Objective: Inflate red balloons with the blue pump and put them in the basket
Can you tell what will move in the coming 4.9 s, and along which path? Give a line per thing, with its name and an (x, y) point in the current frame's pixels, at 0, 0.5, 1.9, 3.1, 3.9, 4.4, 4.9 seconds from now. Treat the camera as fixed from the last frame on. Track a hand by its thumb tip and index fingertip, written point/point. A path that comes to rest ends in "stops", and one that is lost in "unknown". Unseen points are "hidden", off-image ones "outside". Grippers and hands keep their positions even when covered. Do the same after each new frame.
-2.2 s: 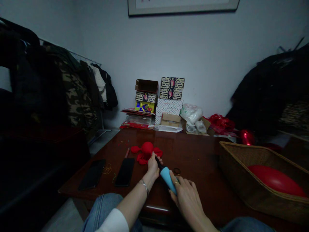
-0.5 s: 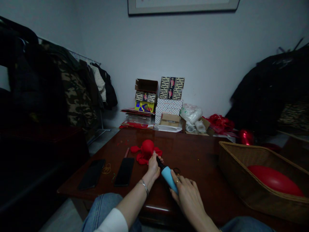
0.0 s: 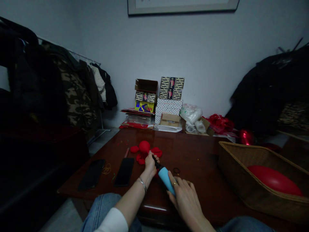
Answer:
blue hand pump: (166, 178) (173, 187) (169, 182) (166, 176) (172, 186) (174, 188) (166, 175)
right hand: (173, 190)/(169, 173) (180, 204)/(176, 182) (176, 196)/(172, 177) (173, 188)/(170, 171) (178, 204)/(176, 182) (180, 203)/(177, 182) (172, 186)/(170, 170)

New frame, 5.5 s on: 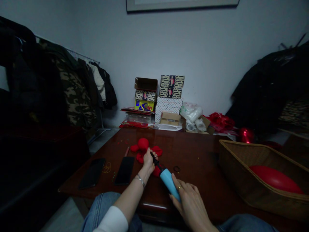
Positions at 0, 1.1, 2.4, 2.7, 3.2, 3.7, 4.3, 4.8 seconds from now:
blue hand pump: (168, 180) (169, 176) (171, 174) (169, 174) (166, 173) (170, 181) (178, 192) (170, 179)
small red balloon: (143, 144) (147, 144) (149, 152) (148, 151) (148, 151) (143, 146) (143, 144) (146, 144)
left hand: (150, 146)/(152, 152) (154, 148)/(156, 153) (158, 149)/(162, 152) (155, 147)/(160, 150) (154, 147)/(155, 152) (150, 146)/(151, 151) (152, 147)/(152, 151) (157, 150)/(156, 154)
right hand: (175, 194)/(172, 175) (174, 187)/(172, 170) (176, 185)/(176, 169) (175, 186)/(174, 169) (172, 184)/(171, 167) (176, 196)/(173, 176) (185, 211)/(181, 187) (176, 193)/(173, 174)

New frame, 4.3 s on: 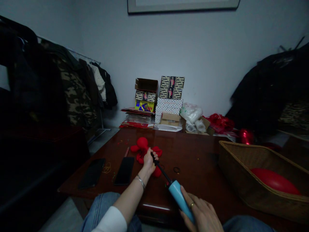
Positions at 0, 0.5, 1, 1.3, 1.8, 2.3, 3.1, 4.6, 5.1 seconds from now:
blue hand pump: (177, 193) (169, 180) (166, 176) (169, 182) (177, 195) (172, 186) (165, 179) (165, 176) (169, 184)
small red balloon: (142, 144) (146, 145) (146, 145) (144, 145) (143, 144) (144, 146) stops
left hand: (151, 147)/(152, 151) (157, 151)/(156, 154) (155, 150)/(154, 154) (154, 149)/(153, 153) (152, 147)/(152, 152) (153, 148)/(154, 154) (153, 148)/(154, 154) (154, 150)/(156, 156) (153, 148)/(154, 155)
right hand: (184, 211)/(180, 188) (175, 193)/(172, 174) (171, 188)/(168, 171) (175, 198)/(173, 178) (185, 216)/(181, 192) (178, 201)/(174, 181) (171, 192)/(168, 174) (172, 188)/(169, 171) (175, 199)/(172, 179)

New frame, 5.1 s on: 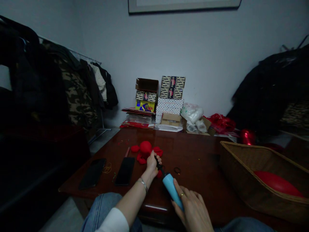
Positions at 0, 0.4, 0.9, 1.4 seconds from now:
blue hand pump: (170, 185) (179, 196) (171, 181) (169, 180)
right hand: (177, 201)/(174, 180) (187, 218)/(183, 193) (176, 194)/(173, 176) (174, 194)/(172, 177)

